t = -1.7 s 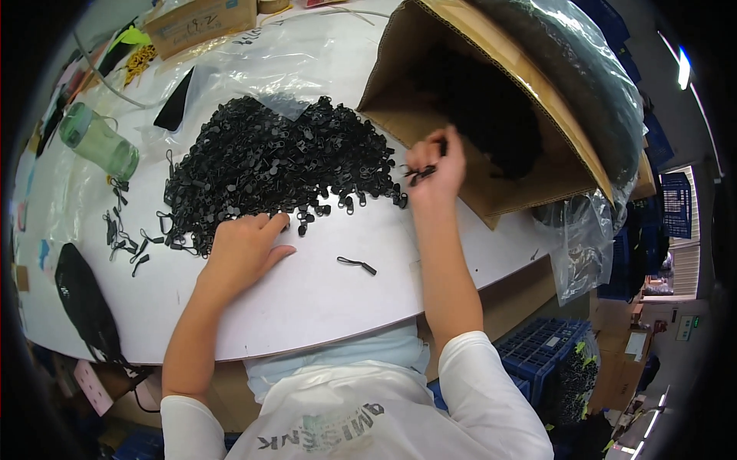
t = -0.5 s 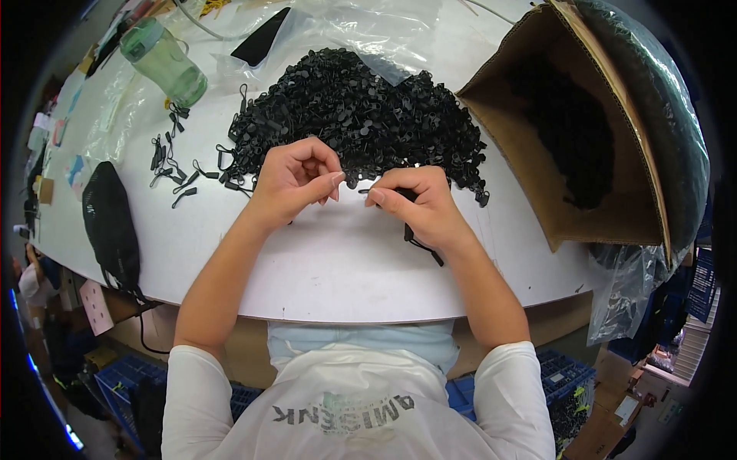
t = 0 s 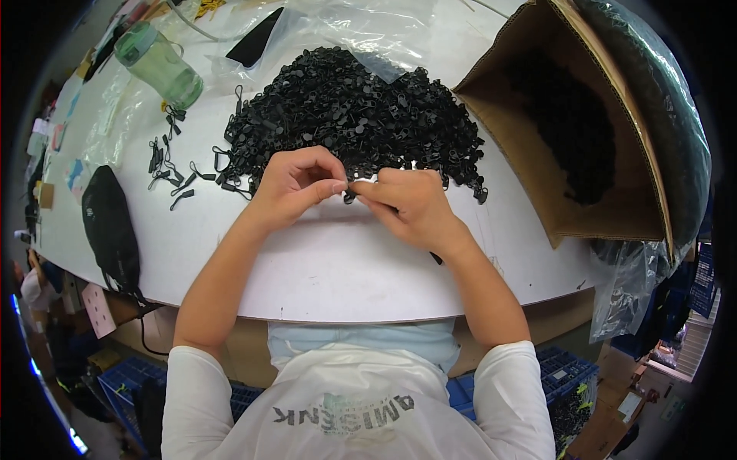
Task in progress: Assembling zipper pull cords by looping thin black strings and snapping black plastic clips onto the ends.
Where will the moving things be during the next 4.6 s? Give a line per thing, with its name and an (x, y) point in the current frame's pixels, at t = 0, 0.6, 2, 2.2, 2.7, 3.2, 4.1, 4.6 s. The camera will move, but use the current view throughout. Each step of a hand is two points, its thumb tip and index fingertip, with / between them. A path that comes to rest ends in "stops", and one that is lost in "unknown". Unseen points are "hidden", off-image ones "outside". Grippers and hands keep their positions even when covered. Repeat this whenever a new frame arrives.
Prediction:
black zipper pull cord: (359, 190) (367, 219) (375, 201) (378, 202) (372, 191) (371, 202) (331, 186) hidden
black zipper slider: (349, 193) hidden (361, 191) (362, 188) (364, 187) (379, 210) (345, 197) hidden
left hand: (340, 187)/(337, 182) (345, 222)/(346, 208) (353, 180)/(358, 175) (353, 192)/(356, 180) (350, 195)/(361, 182) (360, 213)/(359, 203) (330, 177)/(312, 185) (319, 164)/(313, 160)
right hand: (370, 197)/(358, 186) (347, 232)/(345, 225) (358, 202)/(367, 196) (358, 199)/(366, 191) (368, 196)/(373, 191) (357, 214)/(373, 210) (350, 217)/(361, 215) (573, 140)/(544, 133)

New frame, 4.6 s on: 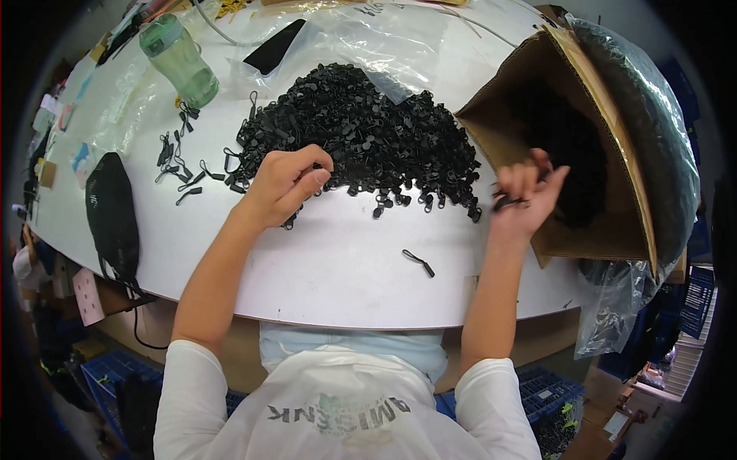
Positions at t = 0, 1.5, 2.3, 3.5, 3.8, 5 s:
bunch of black pull cords: (507, 201) (413, 225) hidden hidden hidden hidden
black zipper pull cord: hidden (413, 190) (369, 194) (356, 195) (358, 206) (376, 202)
black zipper slider: hidden (340, 183) (351, 191) (353, 197) (356, 196) (369, 194)
left hand: (329, 175)/(323, 171) (339, 181)/(336, 177) (346, 184)/(337, 188) (350, 186)/(339, 192) (354, 197)/(345, 201) (359, 186)/(362, 193)
right hand: (562, 167)/(536, 160) (397, 199)/(393, 220) (376, 196)/(377, 195) (362, 200)/(363, 195) (365, 211)/(364, 204) (366, 205)/(375, 202)

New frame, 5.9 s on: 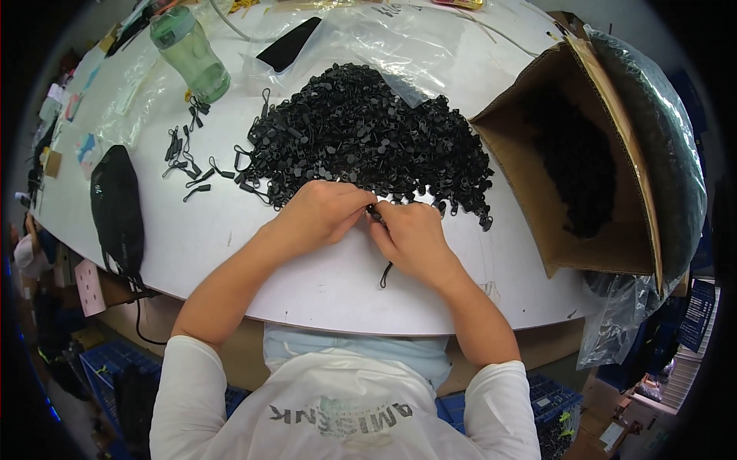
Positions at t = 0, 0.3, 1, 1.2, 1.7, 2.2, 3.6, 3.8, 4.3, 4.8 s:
black zipper pull cord: (375, 214) (377, 215) (387, 211) (386, 215) (383, 213) (383, 213) (366, 206) (351, 195) (359, 199) hidden
left hand: (358, 213)/(368, 201) (367, 221)/(382, 197) (368, 201)/(371, 189) (368, 202)/(367, 193) (367, 194)/(359, 194) (365, 199)/(356, 203) (365, 198)/(348, 199) (347, 177)/(329, 188) (353, 180)/(332, 194) (354, 191)/(326, 178)
right hand: (375, 222)/(381, 218) (379, 222)/(384, 215) (378, 213)/(388, 218) (378, 216)/(389, 221) (377, 213)/(390, 221) (376, 217)/(387, 220) (374, 223)/(384, 223) (366, 218)/(382, 223) (371, 226)/(380, 214) (550, 182)/(534, 176)

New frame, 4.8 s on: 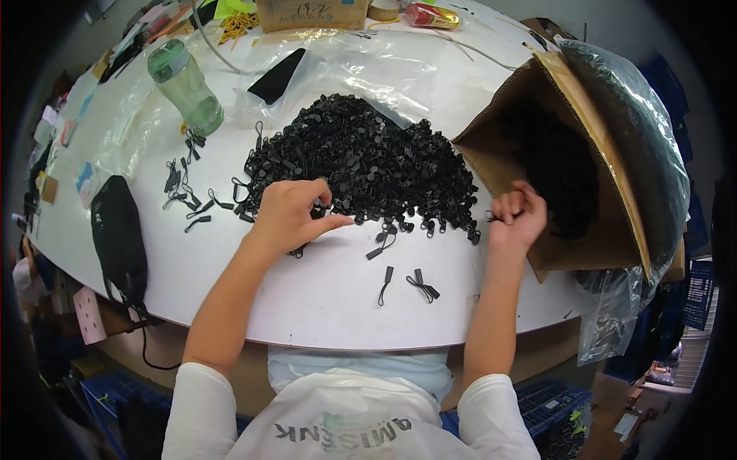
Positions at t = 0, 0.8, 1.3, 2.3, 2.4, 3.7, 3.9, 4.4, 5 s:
bunch of black pull cords: (497, 216) (461, 230) (430, 242) (441, 233) (440, 233) hidden hidden hidden hidden
black zipper pull cord: (380, 248) (385, 242) (451, 221) hidden hidden (390, 241) (374, 229) (375, 239) (377, 252)
black zipper slider: hidden hidden hidden (345, 213) (348, 214) (366, 232) (361, 230) hidden hidden
left hand: (346, 216)/(320, 206) (338, 220)/(326, 210) (328, 211)/(326, 204) (341, 201)/(336, 200) (342, 201)/(338, 201) (365, 225)/(353, 226) (361, 219)/(349, 226) (368, 227)/(358, 234) (365, 235)/(354, 248)
right hand: (532, 190)/(516, 186) (402, 251)/(404, 245) (449, 222)/(450, 218) (444, 194)/(437, 179) (441, 195)/(434, 181) (383, 240)/(393, 240) (379, 235)/(378, 228) (368, 244)/(374, 245) (367, 251)/(370, 241)

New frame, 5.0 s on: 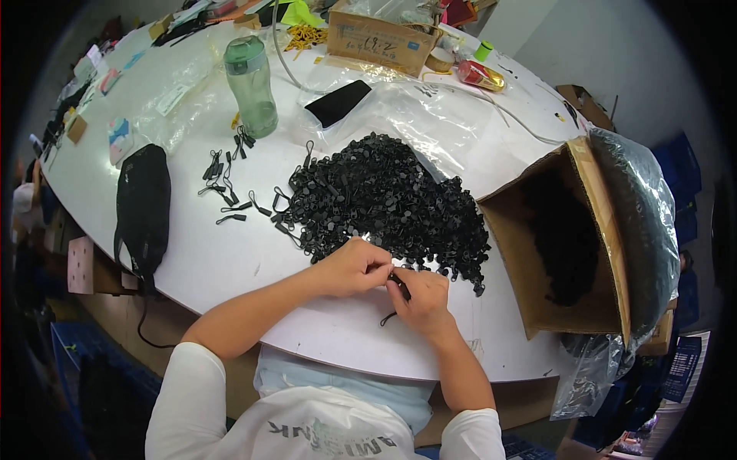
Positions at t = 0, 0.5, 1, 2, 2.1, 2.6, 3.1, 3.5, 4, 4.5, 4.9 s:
black zipper pull cord: (400, 285) (397, 284) (399, 277) (396, 279) (400, 280) (401, 277) (403, 286) (397, 269) (389, 279) (376, 280) (511, 232)
left hand: (390, 268)/(377, 277) (387, 274)/(380, 273) (393, 263)/(399, 262) (380, 273)/(393, 265) (386, 281)/(400, 271) (388, 267)/(398, 262) (406, 297)/(404, 286) (390, 254)/(389, 250) (383, 266)/(365, 263) (377, 247)/(370, 252) (375, 243)/(370, 246)
right hand: (388, 283)/(394, 275) (385, 281)/(394, 279) (389, 279)/(391, 273) (395, 282)/(397, 275) (396, 281)/(402, 278) (394, 276)/(399, 275) (397, 284)/(401, 279) (391, 278)/(397, 274) (389, 289)/(393, 286) (395, 295)/(394, 298) (550, 247)/(534, 238)

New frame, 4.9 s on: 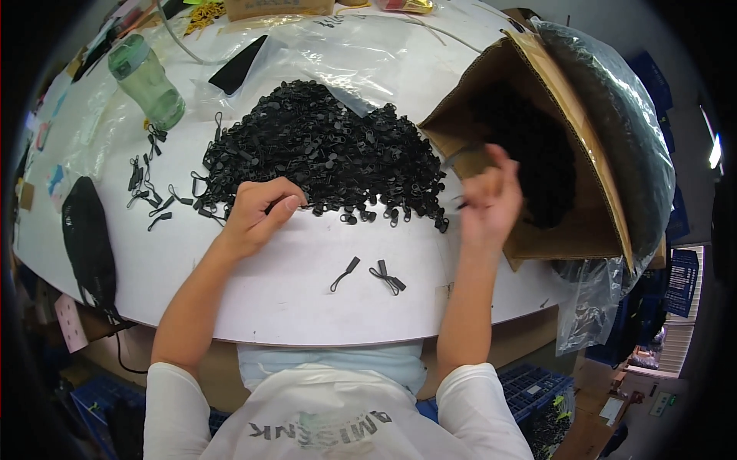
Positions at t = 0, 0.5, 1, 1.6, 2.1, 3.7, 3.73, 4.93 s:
bunch of black pull cords: (463, 204) (400, 216) (333, 233) (364, 214) (352, 221) hidden hidden (494, 277)
left hand: (298, 202)/(296, 206) (317, 215)/(311, 215) (323, 216)/(314, 207) (340, 238)/(325, 232) (316, 199)/(304, 206) (287, 176)/(288, 187) (284, 173)/(286, 183) (279, 154)/(283, 166)
right hand: (514, 162)/(491, 155) (424, 183)/(405, 166) (359, 188)/(354, 183) (382, 184)/(372, 179) (368, 210)/(356, 194) (282, 176)/(270, 178) (277, 174)/(264, 176) (510, 244)/(498, 234)

